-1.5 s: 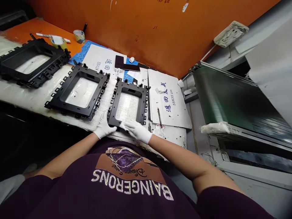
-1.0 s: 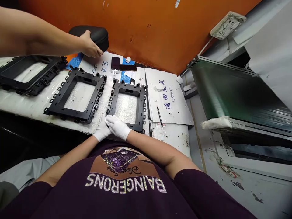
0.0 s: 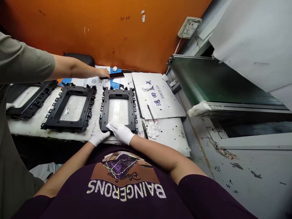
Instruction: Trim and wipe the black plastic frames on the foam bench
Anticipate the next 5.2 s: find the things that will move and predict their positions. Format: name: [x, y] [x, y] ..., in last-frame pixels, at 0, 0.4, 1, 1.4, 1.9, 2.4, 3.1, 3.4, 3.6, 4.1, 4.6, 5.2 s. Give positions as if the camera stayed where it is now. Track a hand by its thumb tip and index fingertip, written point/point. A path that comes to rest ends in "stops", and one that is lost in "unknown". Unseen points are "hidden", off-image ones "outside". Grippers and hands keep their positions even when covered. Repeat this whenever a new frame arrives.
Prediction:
small white wiping cloth: [109, 126] [132, 126] [132, 121] [126, 109] [133, 117] [129, 92] [132, 106] [130, 98] [129, 93] [132, 100] [134, 123] [129, 92]
left hand: [109, 131]/[99, 117] [110, 131]/[101, 116] [127, 133]/[123, 128] [126, 133]/[123, 130] [126, 134]/[123, 129] [127, 133]/[123, 129] [126, 133]/[122, 128] [126, 133]/[122, 128] [127, 132]/[122, 128] [126, 126]/[124, 122] [127, 132]/[122, 126] [110, 111]/[100, 106]
right hand: [113, 131]/[107, 126] [132, 132]/[130, 124] [135, 128]/[129, 119] [129, 112]/[124, 106] [133, 124]/[132, 116] [129, 96]/[127, 91] [133, 111]/[131, 105] [131, 102]/[129, 98] [130, 96]/[127, 92] [132, 105]/[129, 100] [140, 126]/[130, 124] [133, 97]/[127, 95]

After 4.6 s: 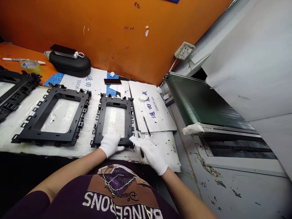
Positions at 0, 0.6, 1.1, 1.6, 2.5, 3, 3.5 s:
small white wiping cloth: [133, 140] [127, 103] [127, 104] [112, 99] [108, 100] [101, 110] [106, 101]
left hand: [123, 147]/[118, 139] [105, 122]/[94, 115] [104, 125]/[99, 119] [104, 124]/[99, 119] [104, 125]/[99, 117] [104, 125]/[100, 117] [106, 143]/[95, 125]
right hand: [140, 145]/[128, 140] [131, 108]/[124, 105] [128, 106]/[122, 105] [115, 101]/[110, 102] [112, 104]/[106, 103] [103, 114]/[99, 113] [107, 103]/[106, 101]

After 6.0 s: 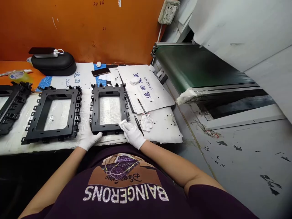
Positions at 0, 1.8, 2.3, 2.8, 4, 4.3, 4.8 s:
black plastic frame: [109, 110] [111, 110] [111, 110] [111, 110] [110, 108] [110, 112] [109, 120]
small white wiping cloth: [123, 125] [132, 132] [136, 127] [139, 124] [134, 110] hidden hidden
right hand: [124, 130]/[120, 127] [137, 131]/[129, 130] unknown

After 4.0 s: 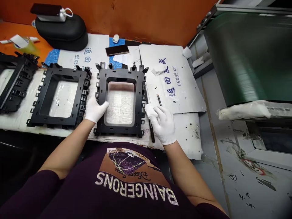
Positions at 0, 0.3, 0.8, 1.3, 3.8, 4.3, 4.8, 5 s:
black plastic frame: [120, 102] [120, 109] [117, 120] [115, 116] [118, 118] stops
small white wiping cloth: [150, 111] hidden hidden hidden [131, 87] [131, 87] [131, 87] [135, 98]
left hand: [107, 103]/[101, 101] [100, 113]/[88, 113] [97, 125]/[85, 125] [98, 118]/[89, 119] [104, 107]/[97, 96] stops
right hand: [150, 115]/[151, 108] [146, 123]/[151, 107] [134, 139]/[138, 122] [131, 128]/[133, 117] [130, 91]/[126, 89] [130, 89]/[127, 91] [131, 90]/[126, 89] [136, 101]/[132, 102]

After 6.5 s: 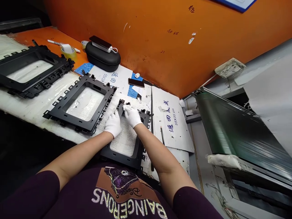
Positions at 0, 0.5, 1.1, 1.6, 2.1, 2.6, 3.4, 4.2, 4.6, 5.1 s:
small white wiping cloth: [125, 108] [118, 109] [156, 138] [156, 143] [156, 143] [156, 143] [156, 143] [156, 143] [156, 139] [154, 128]
thin black trimming knife: [162, 136] [162, 136] [162, 136] [165, 131] [169, 132] [138, 106] hidden [170, 147] [175, 143] [175, 143]
left hand: [118, 124]/[115, 111] [119, 121]/[113, 111] [113, 135]/[109, 121] [114, 136]/[110, 122] [119, 127]/[115, 114] [119, 126]/[117, 114] [119, 125]/[114, 113] [120, 122]/[113, 114] stops
right hand: [126, 111]/[122, 109] [120, 114]/[116, 109] [157, 141]/[154, 137] [164, 133]/[162, 126] [152, 116]/[148, 115] [125, 103]/[128, 110] unknown

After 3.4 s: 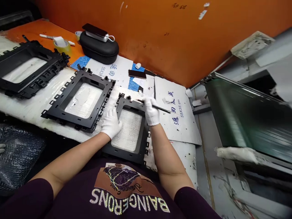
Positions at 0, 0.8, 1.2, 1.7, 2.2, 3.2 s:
small white wiping cloth: [159, 137] [159, 137] [160, 133] [157, 122] [148, 116] [143, 148]

